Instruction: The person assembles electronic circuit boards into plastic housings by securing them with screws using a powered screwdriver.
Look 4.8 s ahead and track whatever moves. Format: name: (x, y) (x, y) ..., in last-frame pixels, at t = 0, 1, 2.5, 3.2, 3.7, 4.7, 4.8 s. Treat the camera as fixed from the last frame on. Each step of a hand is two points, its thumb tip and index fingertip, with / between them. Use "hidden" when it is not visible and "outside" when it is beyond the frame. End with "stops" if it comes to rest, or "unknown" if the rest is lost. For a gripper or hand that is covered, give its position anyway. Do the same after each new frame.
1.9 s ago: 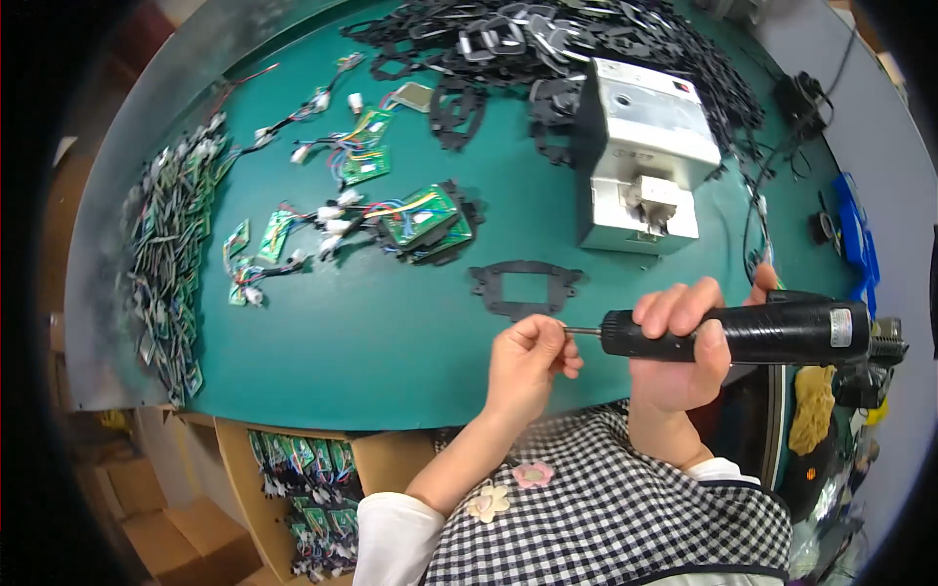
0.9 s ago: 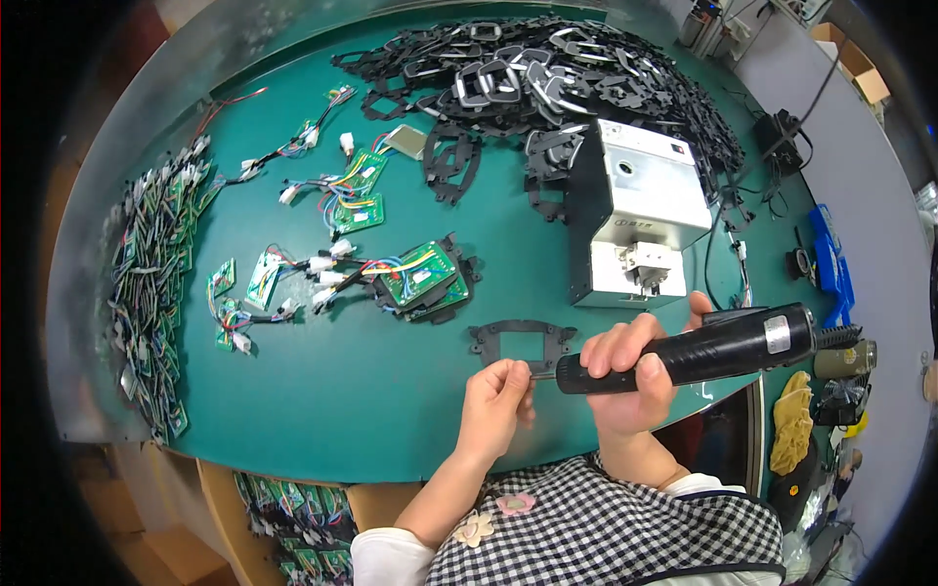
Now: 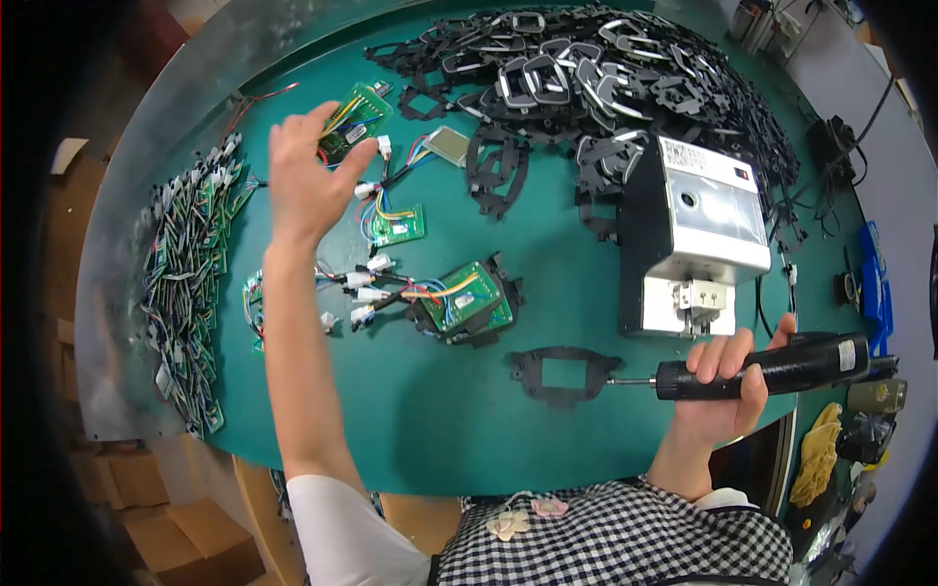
black electric screwdriver: (769, 369) (776, 374) (795, 364) (731, 390) (806, 296) (751, 331) (761, 345)
green circuit board with wires: (356, 117) (591, 375) (601, 374) (599, 375) (603, 374) (609, 384) (610, 382)
black plastic housing frame: (564, 374) (611, 387) (618, 384) (610, 389) (618, 383) (611, 396) (614, 396)
left hand: (371, 146)/(338, 107) (576, 401)/(588, 353) (581, 399)/(592, 363) (579, 399)/(590, 366) (581, 402)/(587, 381) (592, 409)/(586, 387) (596, 397)/(592, 373)
right hand: (762, 373)/(786, 305) (730, 375)/(781, 305) (736, 360)/(793, 290) (647, 414)/(664, 344) (735, 302)/(781, 230) (691, 348)/(738, 252) (715, 356)/(760, 259)

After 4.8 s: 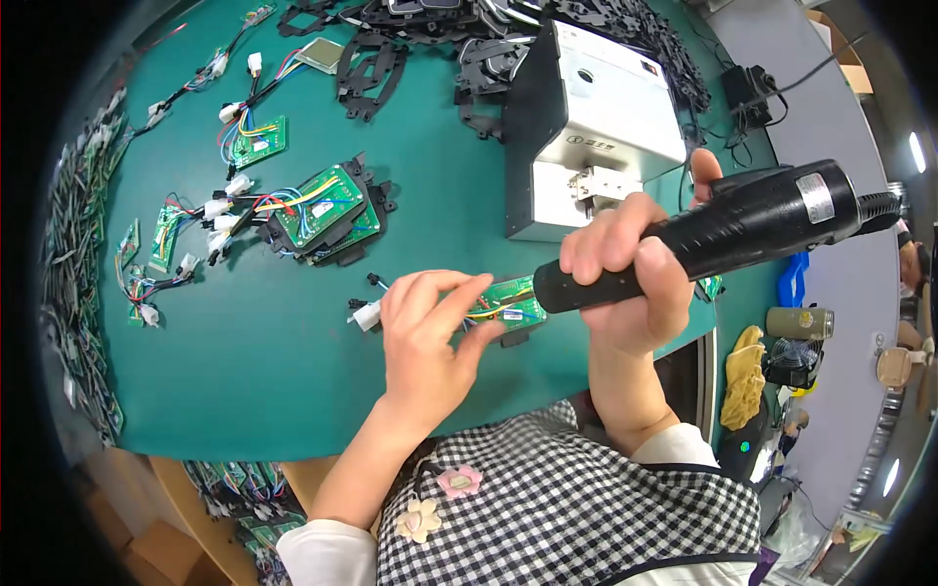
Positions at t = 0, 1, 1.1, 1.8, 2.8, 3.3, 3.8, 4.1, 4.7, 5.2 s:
black electric screwdriver: (706, 239) (669, 234) (659, 225) (717, 242) (634, 281) (617, 267) (611, 247) (605, 234) (488, 229) (723, 315)
green circuit board with wires: (507, 305) (497, 308) (496, 310) (505, 304) (491, 298) (491, 295) hidden hidden hidden (505, 294)
left hand: (491, 325)/(483, 294) (476, 346)/(460, 305) (474, 346)/(461, 307) (480, 344)/(473, 304) (472, 305)/(477, 298) (473, 307)/(477, 302) (467, 301)/(472, 299) (470, 301)/(472, 301) (480, 296)/(469, 291) (486, 307)/(474, 268)
right hand: (649, 248)/(693, 143) (584, 255)/(661, 160) (552, 251)/(637, 151) (604, 247)/(676, 158) (504, 308)/(562, 211) (506, 329)/(532, 201) (482, 312)/(527, 185) (465, 322)/(470, 297) (432, 339)/(422, 290) (642, 329)/(714, 210)

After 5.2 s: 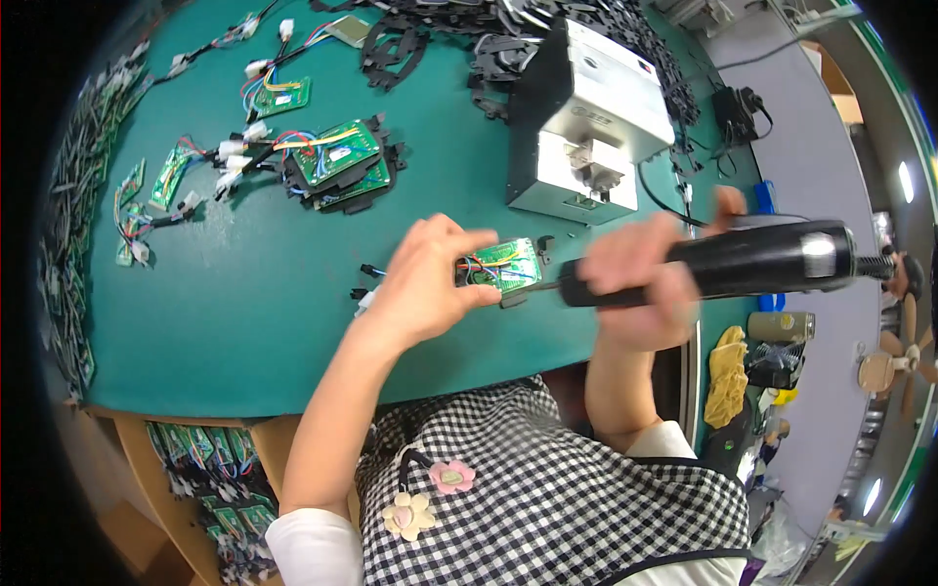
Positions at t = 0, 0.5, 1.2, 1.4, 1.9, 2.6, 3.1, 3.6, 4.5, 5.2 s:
black electric screwdriver: (718, 267) (710, 261) (691, 261) (689, 259) (475, 207) (518, 233) (482, 200) (469, 217) (460, 242) (560, 210)
green circuit board with wires: (501, 268) (399, 227) (281, 247) (318, 233) (364, 241) (140, 304) (186, 471) (197, 447) (203, 475) hidden
black plastic housing frame: (513, 277) (417, 223) (300, 242) (337, 228) (384, 234) (142, 278) (178, 460) (192, 438) (199, 467) hidden
stack of circuit boards in black housings: (340, 164) (340, 164) (340, 164) (375, 203) (375, 246) (97, 354) (183, 476) (198, 449) (209, 475) hidden
left hand: (482, 280)/(472, 240) (411, 264)/(365, 177) (299, 268)/(276, 182) (325, 271)/(311, 163) (345, 281)/(332, 213) (179, 449)/(87, 352) (193, 493)/(163, 479) (202, 468)/(171, 457) (278, 542)/(284, 549) (127, 346)/(134, 319)
right hand: (644, 275)/(705, 178) (671, 256)/(697, 207) (656, 257)/(674, 215) (651, 255)/(671, 214) (464, 294)/(470, 200) (458, 259)/(484, 138) (439, 230)/(454, 146) (424, 250)/(443, 160) (430, 265)/(435, 180) (508, 261)/(523, 184)

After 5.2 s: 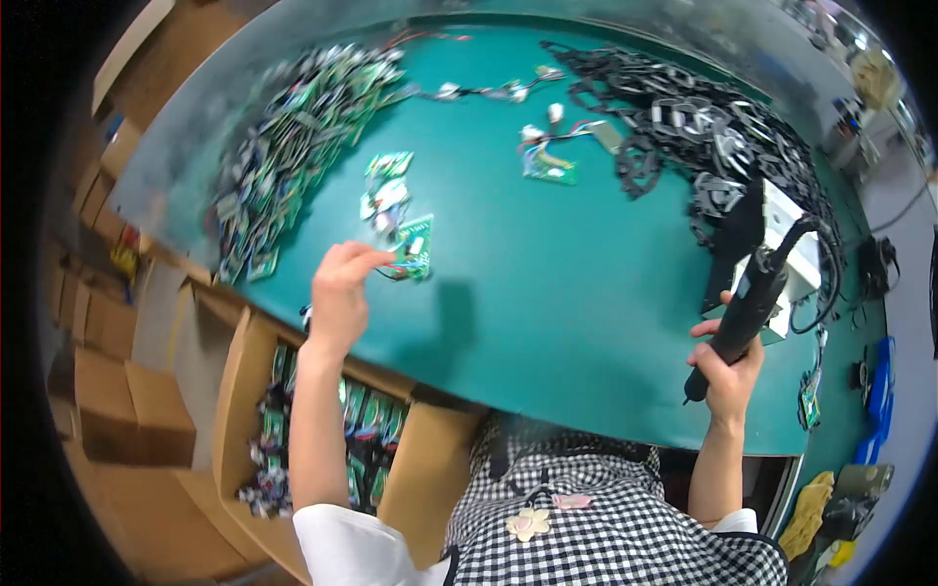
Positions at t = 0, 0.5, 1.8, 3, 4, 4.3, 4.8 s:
black electric screwdriver: (740, 319) (756, 331) (770, 337) (848, 312) (837, 338) (858, 298) (803, 338)
green circuit board with wires: (551, 170) (551, 170) (542, 114) (673, 331) (676, 343) stops
black plastic housing frame: (639, 166) (639, 166) (639, 166) (639, 166) (666, 360) stops
green circuit board with wires: (415, 246) (474, 244) stops
left hand: (352, 279)/(376, 264) (616, 177)/(592, 159) (548, 161)/(535, 126) (637, 355)/(654, 315) (646, 368)/(664, 329) stops
right hand: (700, 346)/(721, 297) (719, 348)/(734, 306) (734, 351)/(757, 310) (811, 301)/(842, 266) (801, 318)/(850, 289) (807, 288)/(848, 260) (746, 330)/(788, 291)

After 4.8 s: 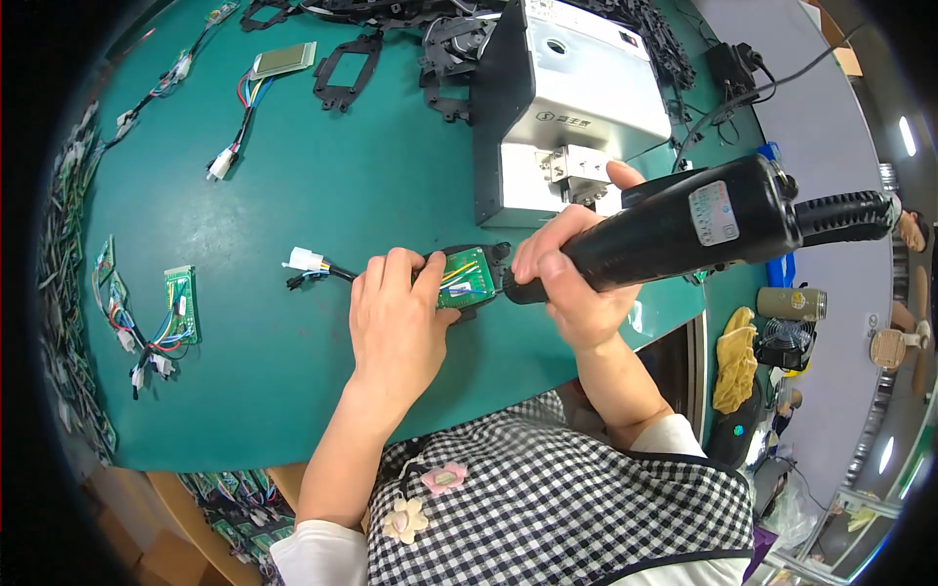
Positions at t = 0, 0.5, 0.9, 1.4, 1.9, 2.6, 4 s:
black electric screwdriver: (660, 236) (662, 261) (734, 143) (554, 160) (491, 170) (663, 271) (612, 225)
green circuit board with wires: (460, 280) (458, 280) (447, 288) (445, 295) (446, 286) (448, 273) (296, 199)
black plastic housing frame: (475, 278) (468, 280) (464, 290) (452, 312) (455, 298) (458, 279) (307, 199)
left hand: (442, 314)/(438, 258) (441, 312)/(443, 258) (419, 327)/(414, 288) (434, 324)/(432, 289) (435, 322)/(431, 289) (428, 291)/(430, 283) (322, 106)/(323, 80)
right hand: (541, 256)/(612, 154) (537, 285)/(543, 223) (627, 158)/(688, 81) (409, 231)/(466, 106) (412, 279)/(388, 197) (557, 279)/(646, 150) (523, 273)/(553, 181)

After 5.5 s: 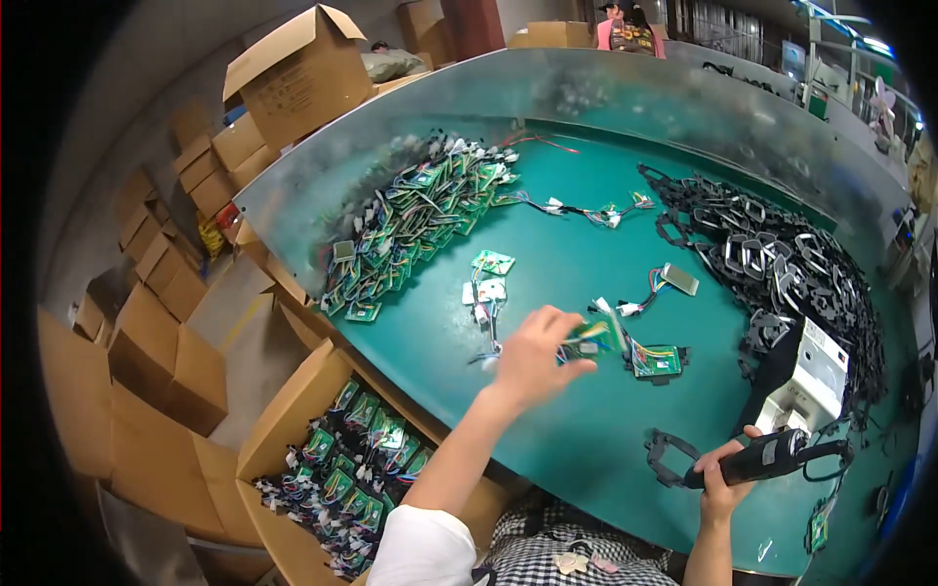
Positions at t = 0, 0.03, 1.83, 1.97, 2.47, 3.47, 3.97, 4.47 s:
black electric screwdriver: (752, 461) (753, 462) (810, 437) (806, 436) (784, 459) (808, 456) (844, 464) (828, 440)
green circuit board with wires: (589, 340) (600, 350) (698, 452) (698, 452) (700, 449) (700, 461) stops
black plastic housing frame: (674, 459) (674, 459) (704, 448) (704, 447) (704, 447) (709, 463) (713, 463) (705, 462)
left hand: (589, 365)/(577, 321) (602, 380)/(597, 336) (676, 471)/(691, 434) (676, 471)/(691, 435) (678, 468)/(694, 432) (671, 476)/(696, 444) (670, 471)/(698, 441) (668, 472)/(689, 451)
right hand: (712, 457)/(752, 423) (713, 460)/(753, 424) (764, 418)/(815, 393) (758, 418)/(808, 392) (731, 436)/(774, 395) (752, 453)/(799, 417) (794, 453)/(832, 421) (792, 424)/(841, 391)

